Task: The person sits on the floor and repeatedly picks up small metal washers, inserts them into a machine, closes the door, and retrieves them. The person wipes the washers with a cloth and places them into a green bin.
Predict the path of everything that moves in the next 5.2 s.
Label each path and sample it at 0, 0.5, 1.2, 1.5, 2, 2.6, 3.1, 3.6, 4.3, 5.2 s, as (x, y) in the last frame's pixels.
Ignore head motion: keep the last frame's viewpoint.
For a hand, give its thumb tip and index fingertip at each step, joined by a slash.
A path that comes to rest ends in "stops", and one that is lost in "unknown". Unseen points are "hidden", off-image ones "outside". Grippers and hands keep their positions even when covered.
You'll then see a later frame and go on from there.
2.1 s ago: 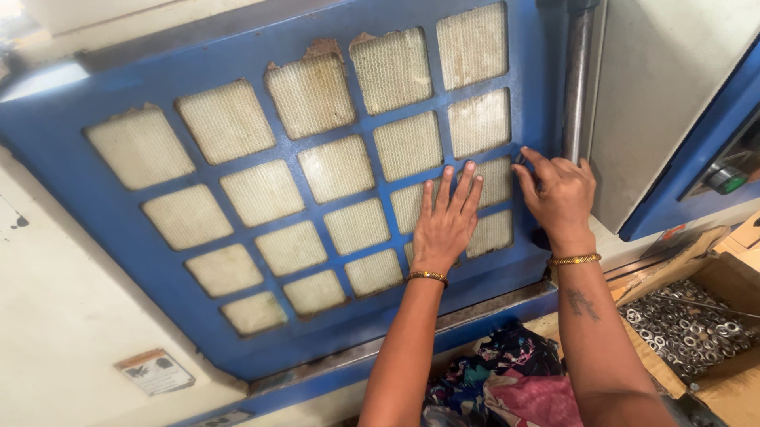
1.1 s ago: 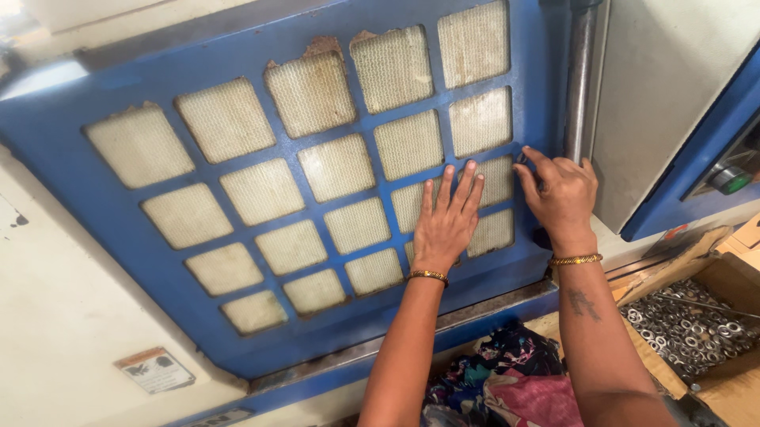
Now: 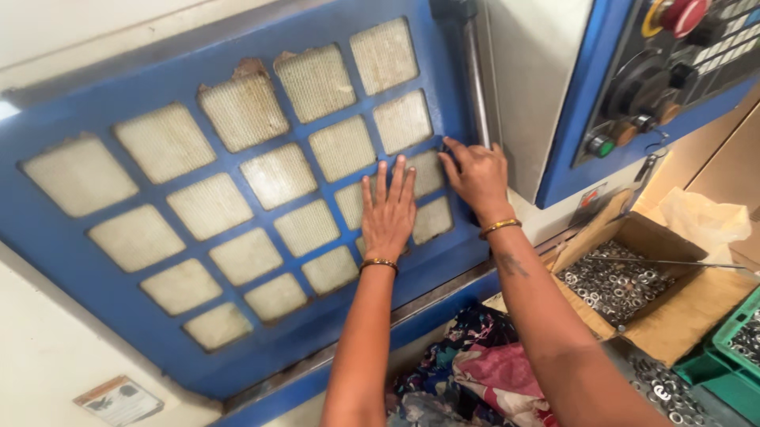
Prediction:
blue sliding machine door: (283, 190) (283, 190) (265, 202) (232, 218) (176, 249) (157, 262) (156, 277) (143, 287) (147, 283) (147, 283)
small metal washer: (441, 147) (442, 156) (428, 171) (407, 186) (351, 219) (276, 266) (244, 307) (293, 262) hidden hidden
small metal washer: hidden hidden hidden hidden hidden hidden hidden hidden (264, 261) (261, 286)
left hand: (411, 198)/(412, 167) (418, 188)/(406, 151) (413, 189)/(389, 157) (386, 197)/(361, 173) (329, 220)/(299, 200) (299, 230)/(283, 215) (288, 270)/(288, 245) (255, 289)/(252, 281) (247, 289)/(245, 281) (254, 290)/(248, 287)
right hand: (442, 155)/(448, 141) (442, 163)/(448, 150) (429, 176)/(433, 163) (406, 193)/(409, 179) (351, 225)/(350, 208) (277, 272)/(272, 256) (248, 314)/(239, 297) (292, 261)/(286, 255) (267, 258)/(267, 259) (268, 283)/(262, 278)

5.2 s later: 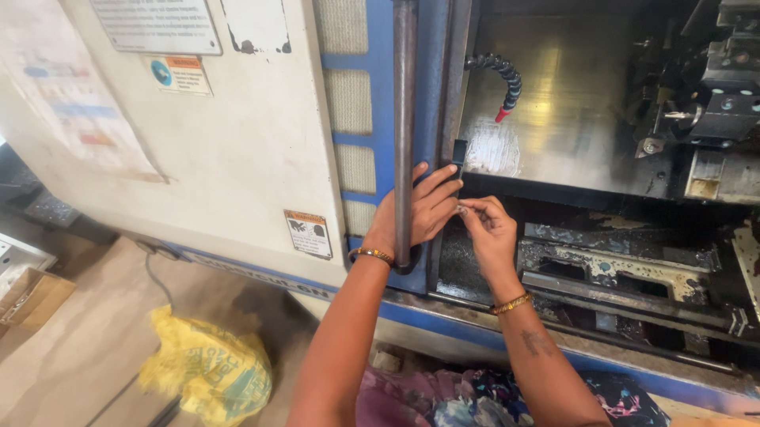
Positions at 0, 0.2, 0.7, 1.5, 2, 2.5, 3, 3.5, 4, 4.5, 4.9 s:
small metal washer: hidden hidden (499, 228) (503, 230) (499, 219) (478, 186) (463, 170) stops
right hand: (464, 208)/(462, 199) (481, 212)/(476, 196) (500, 226)/(500, 222) (504, 227)/(503, 219) (505, 223)/(506, 221) (478, 191)/(481, 179) (463, 176)/(467, 165) (462, 176)/(464, 165) (462, 175)/(463, 167) (452, 189)/(458, 171) (448, 190)/(461, 169)

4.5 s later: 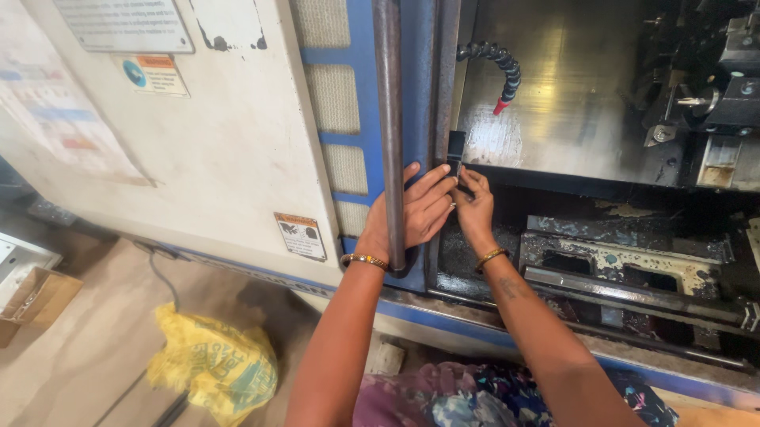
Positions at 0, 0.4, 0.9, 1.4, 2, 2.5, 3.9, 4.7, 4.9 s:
blue sliding machine door: (378, 141) (378, 141) (378, 141) (378, 141) (378, 141) (372, 129) (502, 125) (460, 115) (455, 116)
left hand: (447, 205)/(444, 201) (446, 206)/(444, 203) (443, 207)/(441, 204) (444, 208)/(443, 203) (443, 210)/(440, 208) (456, 206)/(453, 205) (680, 253)/(671, 243) (654, 244)/(659, 235) (655, 242)/(661, 238)
right hand: (453, 189)/(459, 170) (448, 190)/(461, 168) (447, 191)/(460, 168) (450, 193)/(460, 168) (468, 200)/(473, 175) (523, 224)/(528, 207) outside outside outside

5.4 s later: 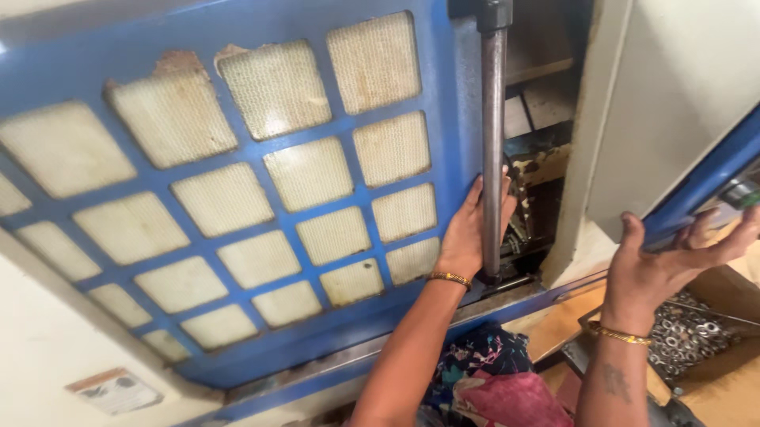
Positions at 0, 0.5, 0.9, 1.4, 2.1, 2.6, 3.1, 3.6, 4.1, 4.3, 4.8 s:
blue sliding machine door: (243, 208) (272, 196) (277, 195) stops
small metal washer: hidden hidden hidden hidden (496, 238) (483, 261) (486, 301) (502, 346) (546, 370) (559, 375) (568, 379)
left hand: (503, 216)/(502, 195) (531, 210)/(545, 182) (523, 219)/(547, 186) (521, 229)/(541, 192) (489, 239)/(488, 232) (479, 262)/(477, 256) (485, 305)/(476, 297) (502, 355)/(500, 351) (538, 380)/(543, 370) (548, 391)/(557, 377) (559, 398)/(568, 383)
right hand: (626, 229)/(740, 236) (507, 215)/(533, 195) (526, 209)/(532, 184) (522, 212)/(530, 190) (523, 216)/(524, 194) (529, 217)/(525, 197) (529, 216)/(523, 197) (512, 347)/(505, 327) (548, 384)/(548, 360) (559, 384)/(558, 360) (567, 389)/(562, 366)

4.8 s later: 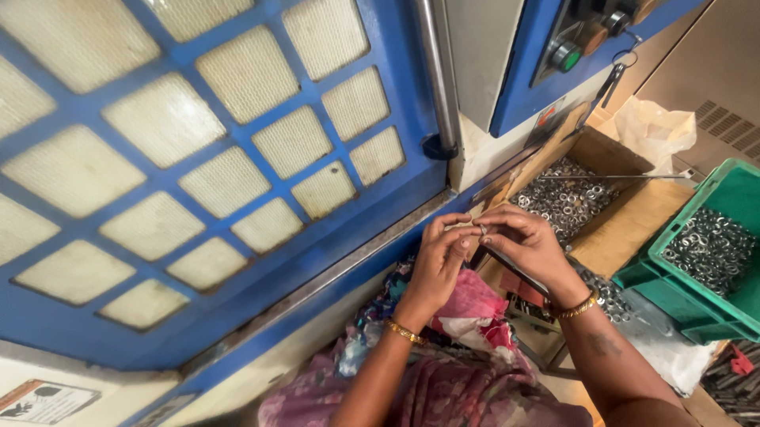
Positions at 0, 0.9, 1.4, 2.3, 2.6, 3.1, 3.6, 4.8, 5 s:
small metal washer: (481, 230) (446, 257) (425, 254) (404, 254) (400, 257) (405, 250) (408, 250) (402, 266) (399, 267)
pink patterned cloth: (475, 311) (467, 310) (478, 253) (456, 275) (438, 284) (439, 275) (433, 285) (448, 292) (448, 295)
left hand: (472, 240)/(481, 232) (445, 263)/(443, 259) (422, 258)/(423, 253) (404, 258)/(401, 256) (402, 259)/(394, 257) (391, 258)/(387, 247) (408, 263)/(404, 250) (397, 268)/(397, 261) (397, 265)/(399, 265)
right hand: (484, 241)/(478, 225) (458, 294)/(454, 290) (482, 221)/(465, 223) (440, 251)/(411, 247) (431, 256)/(409, 238) (415, 253)/(410, 249) (415, 250)/(410, 254) (404, 268)/(406, 272) (402, 273)/(403, 276)

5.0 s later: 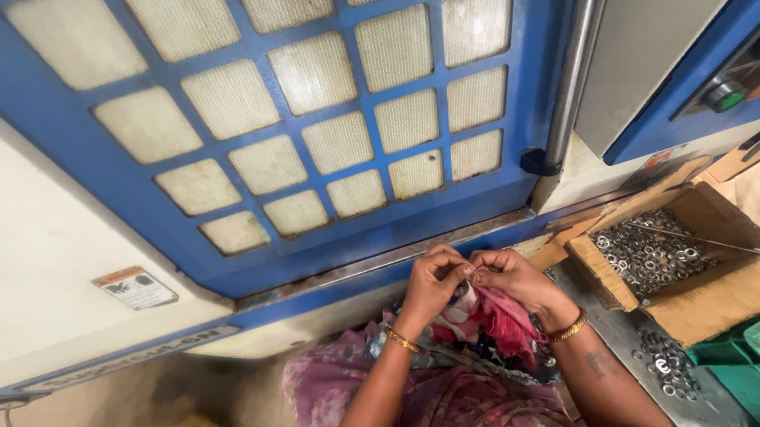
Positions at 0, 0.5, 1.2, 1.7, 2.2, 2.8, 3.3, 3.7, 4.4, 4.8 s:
small metal washer: (470, 270) (469, 255) (458, 260) (458, 255) (451, 252) (462, 261) (464, 261) (456, 260) (465, 263) (466, 261)
pink patterned cloth: (496, 314) (480, 302) (475, 294) (473, 294) (479, 288) (482, 301) (482, 303) (468, 303) (479, 296) (477, 301)
left hand: (469, 267)/(470, 268) (469, 262)/(465, 250) (465, 267)/(459, 259) (462, 264)/(456, 260) (458, 263)/(447, 261) (464, 272)/(456, 256) (467, 273)/(460, 257) (459, 266)/(453, 262) stops
right hand: (471, 277)/(471, 280) (479, 253)/(470, 254) (469, 259)/(460, 248) (475, 259)/(467, 248) (478, 254)/(473, 247) (471, 264)/(469, 259) (474, 262)/(469, 253) (469, 280)/(461, 258) (466, 271)/(465, 256) (467, 268)/(466, 253)

